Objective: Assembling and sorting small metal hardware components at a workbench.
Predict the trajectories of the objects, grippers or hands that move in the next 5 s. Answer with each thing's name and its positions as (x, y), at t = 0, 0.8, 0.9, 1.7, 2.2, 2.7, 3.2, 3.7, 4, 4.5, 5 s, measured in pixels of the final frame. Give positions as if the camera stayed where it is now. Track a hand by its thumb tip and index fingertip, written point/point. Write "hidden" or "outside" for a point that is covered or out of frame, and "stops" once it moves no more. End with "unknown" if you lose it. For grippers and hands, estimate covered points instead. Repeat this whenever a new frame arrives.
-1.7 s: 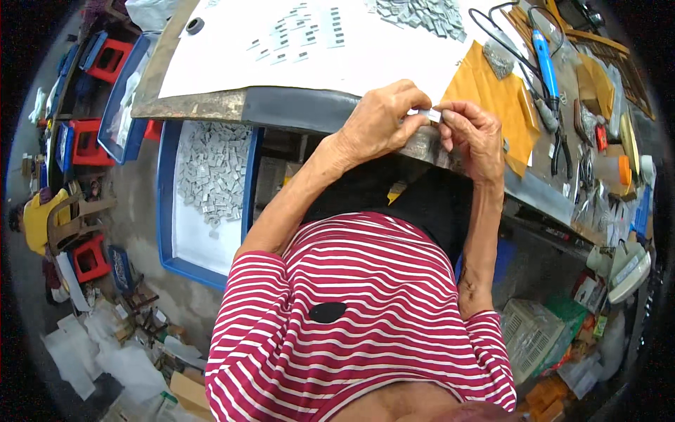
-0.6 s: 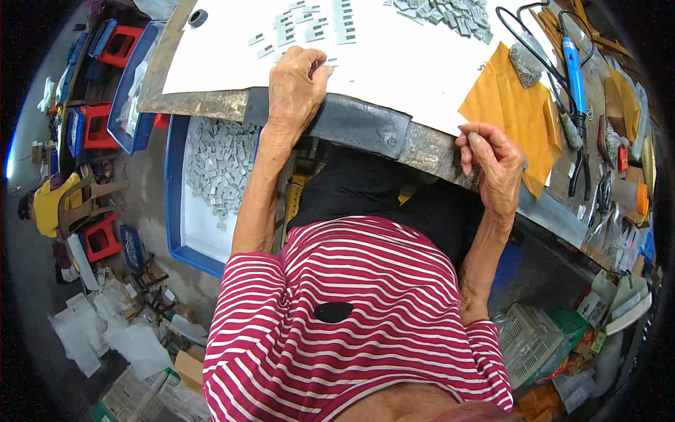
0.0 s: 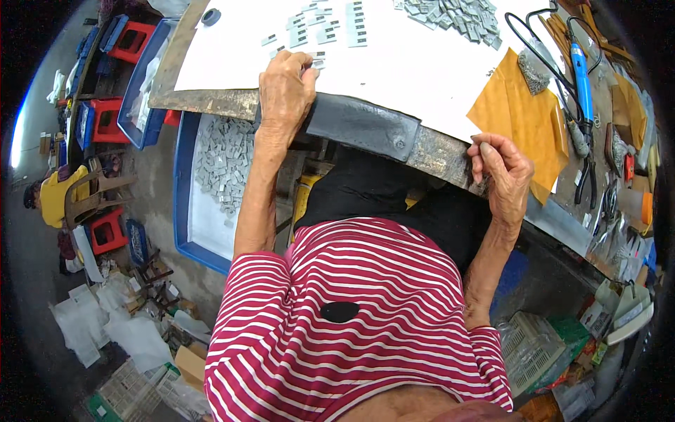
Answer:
small grey slotted plate: (317, 64) (327, 47) stops
small dark strip of pads: (531, 169) (531, 169) (531, 169) (531, 169) (531, 169) (532, 169) (532, 168) (530, 168) (530, 168) (529, 165) (532, 150)
left hand: (313, 70)/(309, 62) (319, 52)/(317, 46) (320, 50)/(318, 44) (385, 66)/(395, 62) (404, 85)/(413, 80) (402, 88)/(412, 83) (505, 175)/(526, 171) (509, 186)/(522, 175) stops

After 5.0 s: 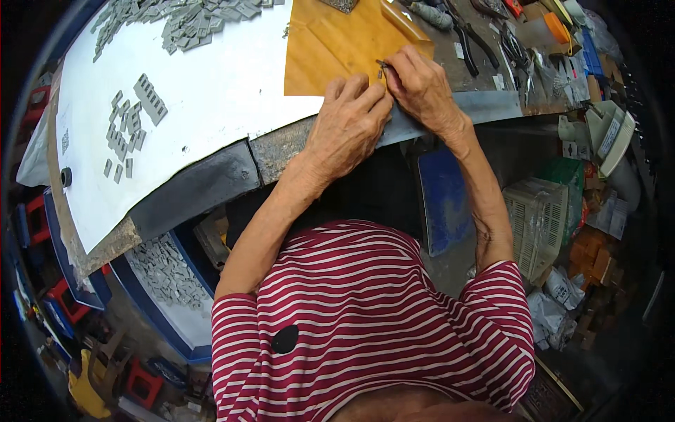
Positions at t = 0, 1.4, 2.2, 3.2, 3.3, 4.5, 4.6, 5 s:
small dark strip of pads: (383, 64) (356, 48) (356, 53) (356, 53) (356, 53) hidden hidden (342, 44)
left hand: (382, 117)/(387, 98) (378, 120)/(387, 98) (375, 125)/(384, 106) (303, 80)/(313, 66) (289, 73)/(299, 58) (249, 12)/(249, 3) (250, 12)/(253, 1) (252, 22)/(260, 8)
right hand: (389, 71)/(393, 64) (378, 57)/(365, 47) (392, 76)/(393, 69) (391, 73)/(397, 70) (392, 74)/(398, 71) (351, 49)/(348, 42) (351, 47)/(347, 40) (350, 44)/(341, 41)

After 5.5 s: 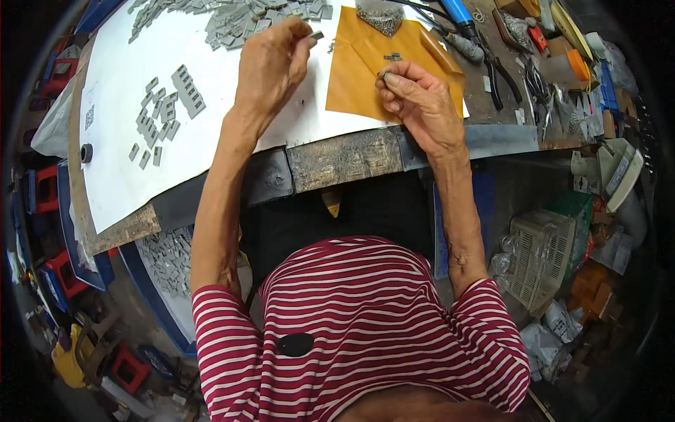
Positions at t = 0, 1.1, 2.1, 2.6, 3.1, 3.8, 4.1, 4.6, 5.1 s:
small grey slotted plate: (315, 37) (336, 89) (330, 91) (329, 87) (341, 90) (316, 112) (238, 123) (185, 137) (185, 136)
small dark strip of pads: (382, 75) (343, 83) hidden hidden hidden hidden hidden hidden (392, 77)
left hand: (309, 40)/(306, 35) (330, 92)/(340, 74) (318, 82)/(321, 87) (315, 82)/(320, 86) (334, 97)/(332, 80) (312, 121)/(308, 106) (239, 130)/(232, 121) (185, 142)/(178, 140) (184, 141)/(180, 142)
right hand: (391, 76)/(382, 73) (351, 83)/(342, 80) (343, 91)/(343, 86) (340, 86)/(336, 82) (356, 87)/(348, 82) (331, 101)/(325, 98) (334, 90)/(324, 88) (362, 96)/(353, 92) (387, 101)/(376, 97)

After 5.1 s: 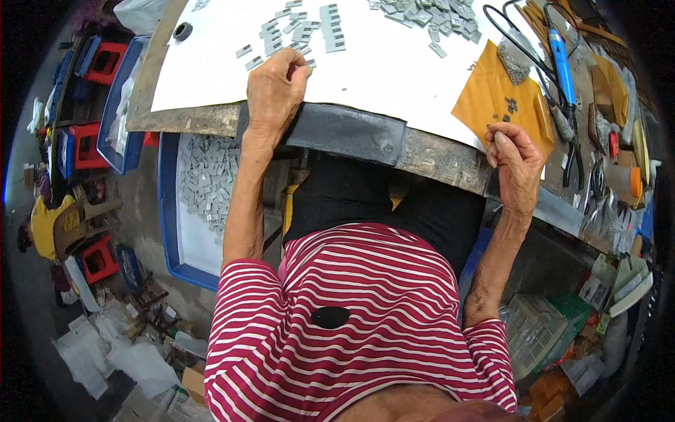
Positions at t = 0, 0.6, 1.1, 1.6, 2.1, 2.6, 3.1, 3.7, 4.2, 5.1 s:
small grey slotted plate: (438, 50) (438, 50) hidden hidden hidden hidden (467, 117) (460, 122) (471, 119) (479, 117)
small dark strip of pads: (506, 118) (506, 118) (506, 118) (501, 115) (496, 112) (498, 111) (484, 103) (478, 109) (481, 111) hidden
left hand: (306, 68)/(301, 67) (407, 52)/(410, 48) (431, 49)/(437, 49) (428, 55)/(431, 50) (426, 56)/(430, 49) (448, 59)/(448, 48) (479, 105)/(475, 102) stops
right hand: (502, 135)/(493, 127) (501, 146)/(495, 140) (508, 134)/(505, 128) (498, 120)/(501, 117) (504, 114)/(500, 118) (504, 113)/(498, 111) (491, 106)/(484, 106) (482, 112)/(480, 112) (486, 114)/(485, 117) (489, 120)/(486, 123)

